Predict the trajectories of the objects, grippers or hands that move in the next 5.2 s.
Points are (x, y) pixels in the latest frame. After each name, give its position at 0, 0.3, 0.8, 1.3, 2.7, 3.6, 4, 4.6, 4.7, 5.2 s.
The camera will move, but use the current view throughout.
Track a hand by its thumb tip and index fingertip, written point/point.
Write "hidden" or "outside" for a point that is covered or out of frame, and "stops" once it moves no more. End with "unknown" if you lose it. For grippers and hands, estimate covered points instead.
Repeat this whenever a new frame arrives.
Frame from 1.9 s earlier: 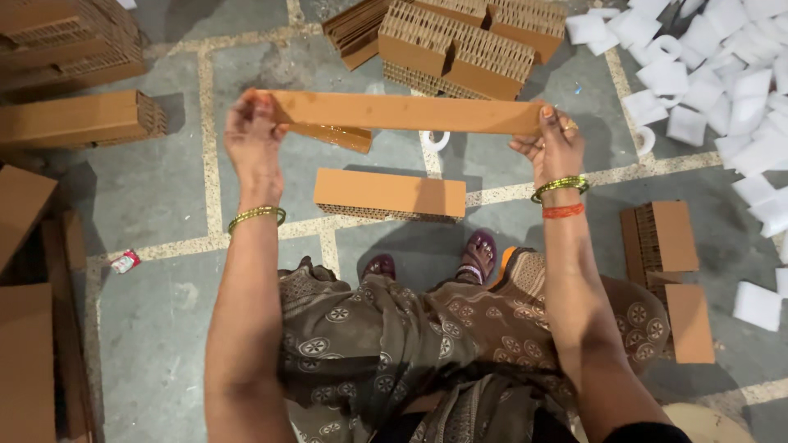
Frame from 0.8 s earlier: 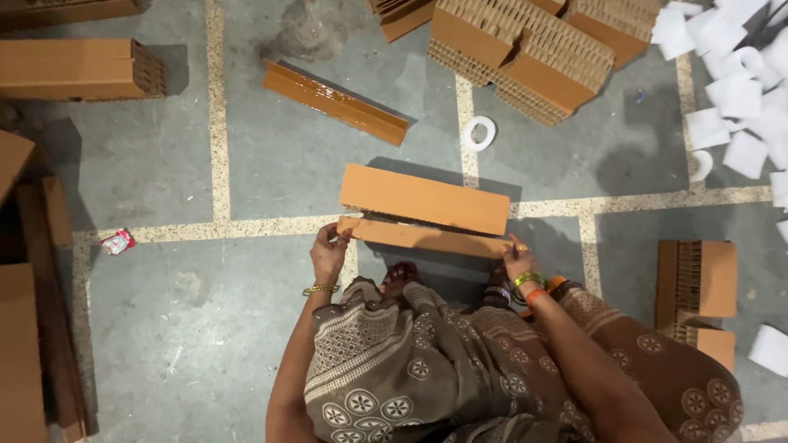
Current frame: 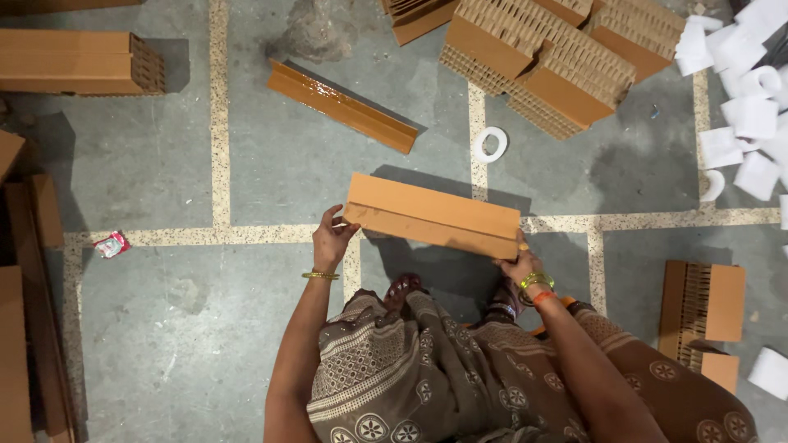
folded brown cardboard strip: (431, 233) (431, 230) (425, 227) (429, 228) (428, 223) (421, 226) stops
long honeycomb cardboard block: (435, 213) (434, 212) (427, 210) (431, 211) (429, 214) (422, 215) (425, 210) (415, 215) stops
left hand: (357, 226)/(339, 207) (359, 225)/(342, 206) (358, 223)/(343, 202) (369, 237)/(381, 175) (360, 217)/(375, 181) (418, 224)/(424, 184) (411, 238)/(421, 183) (363, 228)/(363, 180) (364, 230)/(363, 180) (358, 192)/(338, 173)
right hand: (497, 260)/(521, 226) (496, 262)/(517, 222) (492, 262)/(492, 207) (487, 261)/(488, 205) (482, 252)/(475, 206) (428, 227)/(421, 206) (431, 239)/(428, 198) (476, 244)/(467, 210) (473, 221)/(470, 196) (475, 218)/(504, 194)

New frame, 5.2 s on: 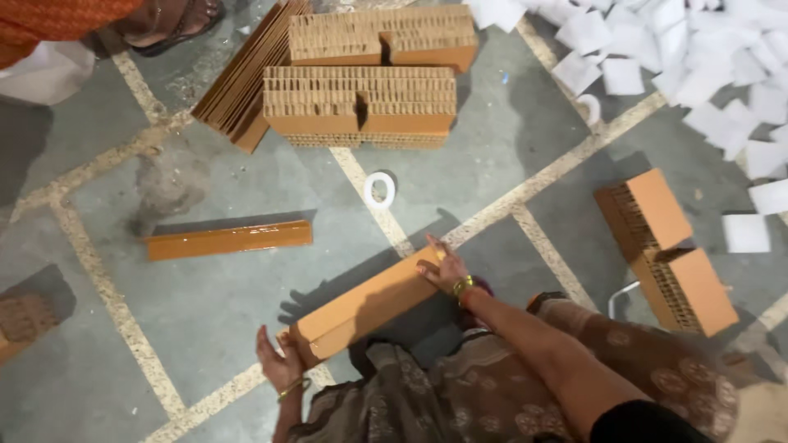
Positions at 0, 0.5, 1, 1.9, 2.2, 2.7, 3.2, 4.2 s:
long honeycomb cardboard block: (366, 306) (367, 305) (365, 313) (379, 303) (375, 306) (366, 309) (372, 325) (390, 328)
left hand: (292, 329)/(265, 319) (292, 324)/(279, 323) (281, 339)/(266, 335) (303, 331)/(284, 320) (303, 333)/(286, 324) (282, 348)/(287, 341) (277, 353)/(281, 359) (317, 320)/(310, 317)
right hand: (418, 270)/(429, 233) (415, 260)/(425, 229) (425, 253)/(430, 226) (428, 253)/(433, 223) (426, 253)/(431, 225) (432, 257)/(435, 250) (440, 253)/(446, 270) (420, 262)/(421, 253)

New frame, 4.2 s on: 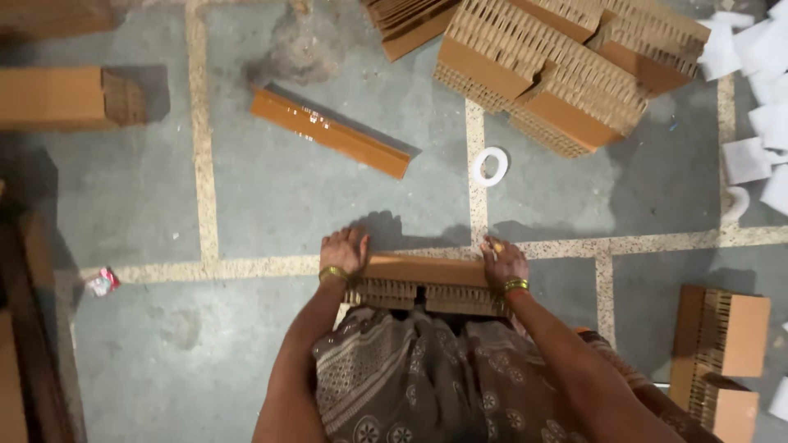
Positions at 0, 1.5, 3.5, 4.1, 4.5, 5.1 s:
folded brown cardboard strip: (425, 269) (421, 263) (462, 238) (473, 248) (462, 241) (427, 249)
long honeycomb cardboard block: (424, 284) (419, 280) (465, 256) (480, 264) (468, 259) (435, 266)
left hand: (366, 238)/(358, 230) (354, 234)/(349, 221) (465, 226)/(461, 220) (468, 224)/(462, 220) (462, 218)/(456, 217) (450, 229)/(444, 229)
right hand: (485, 244)/(488, 236) (493, 247)/(506, 241) (477, 216)/(480, 215) (428, 225)/(432, 218) (444, 222)/(448, 212) (470, 225)/(474, 217)

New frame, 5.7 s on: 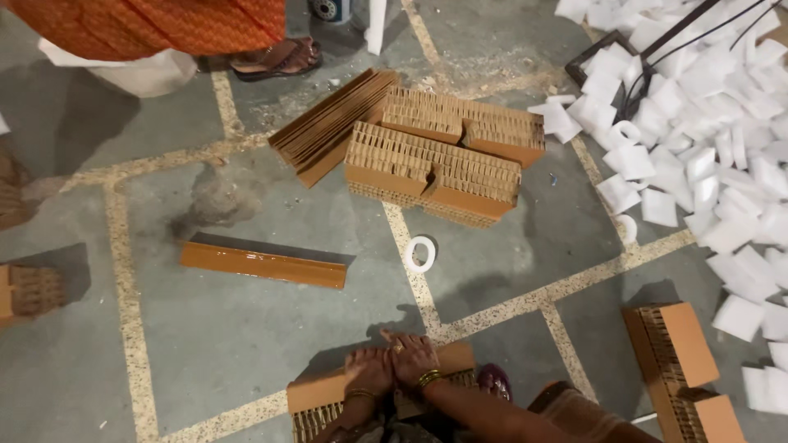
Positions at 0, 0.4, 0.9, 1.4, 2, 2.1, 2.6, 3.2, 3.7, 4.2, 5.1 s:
folded brown cardboard strip: (379, 377) (381, 380) (370, 371) (370, 361) (367, 359) (367, 359) (378, 361) (369, 369) (370, 367) (370, 363) (373, 375)
long honeycomb cardboard block: (382, 394) (382, 397) (373, 387) (372, 375) (369, 376) (369, 376) (380, 376) (372, 387) (373, 384) (371, 379) (371, 362)
left hand: (388, 355)/(383, 351) (369, 367)/(366, 356) (284, 357)/(283, 359) (305, 343)/(298, 343) (326, 340)/(318, 337) (329, 343)/(317, 336) (374, 340)/(366, 330) (285, 358)/(281, 348) (288, 350)/(282, 343) (260, 360)/(267, 374) (255, 378)/(272, 389)
right hand: (389, 349)/(384, 329) (393, 347)/(391, 324) (434, 324)/(435, 313) (417, 326)/(422, 306) (394, 331)/(396, 316) (393, 332)/(394, 319) (372, 336)/(377, 327) (433, 326)/(437, 318) (432, 324)/(438, 323) (447, 321)/(450, 332) (447, 335)/(455, 322)

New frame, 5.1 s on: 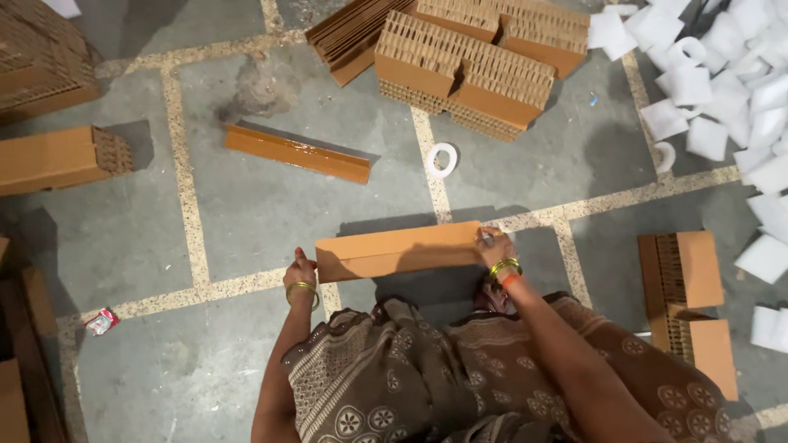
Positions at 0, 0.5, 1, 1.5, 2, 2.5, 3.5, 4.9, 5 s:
glue-coated folded cardboard strip: (298, 154) (298, 154) (309, 157) (341, 149) (397, 187) (444, 166) (415, 172) (433, 194) (434, 195)
left hand: (299, 248)/(312, 263) (296, 273)/(297, 263) (307, 292)/(305, 272) (311, 286)/(301, 267) (321, 230)/(316, 223) (492, 230)/(489, 191) (509, 275)/(507, 246) (536, 297)/(520, 227) (540, 299)/(524, 233)
right hand: (471, 232)/(480, 223) (385, 207)/(384, 165) (365, 186)/(354, 151) (376, 199)/(385, 159) (479, 223)/(465, 184) (566, 297)/(580, 208) (506, 289)/(519, 231) (511, 296)/(522, 242) (515, 295)/(526, 250)

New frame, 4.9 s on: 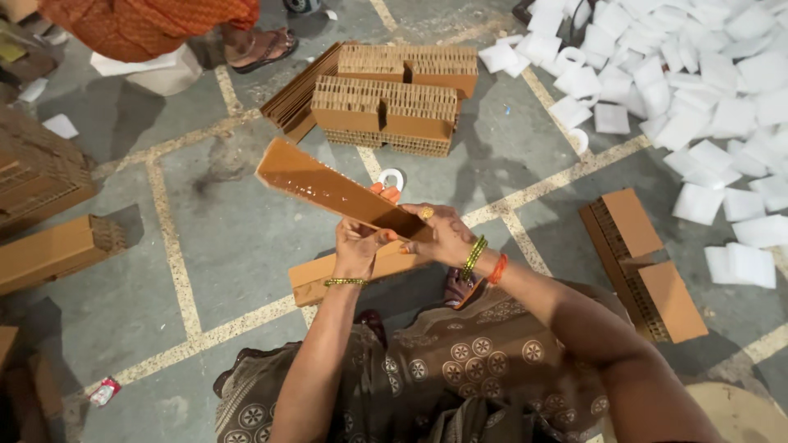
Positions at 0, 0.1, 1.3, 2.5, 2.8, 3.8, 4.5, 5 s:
glue-coated folded cardboard strip: (345, 197) (346, 197) (354, 211) (382, 212) (383, 217) (387, 212) (399, 230) (380, 214)
left hand: (397, 233)/(377, 188) (399, 233)/(380, 190) (369, 220)/(366, 191) (352, 214)/(370, 189) (392, 232)/(378, 199) (398, 228)/(382, 187) (406, 231)/(401, 221) (374, 227)/(369, 203)
right hand: (406, 250)/(402, 207) (408, 248)/(404, 211) (401, 259)/(400, 193) (409, 245)/(410, 208) (400, 251)/(402, 196) (408, 240)/(405, 210) (417, 238)/(412, 222) (406, 246)/(402, 217)

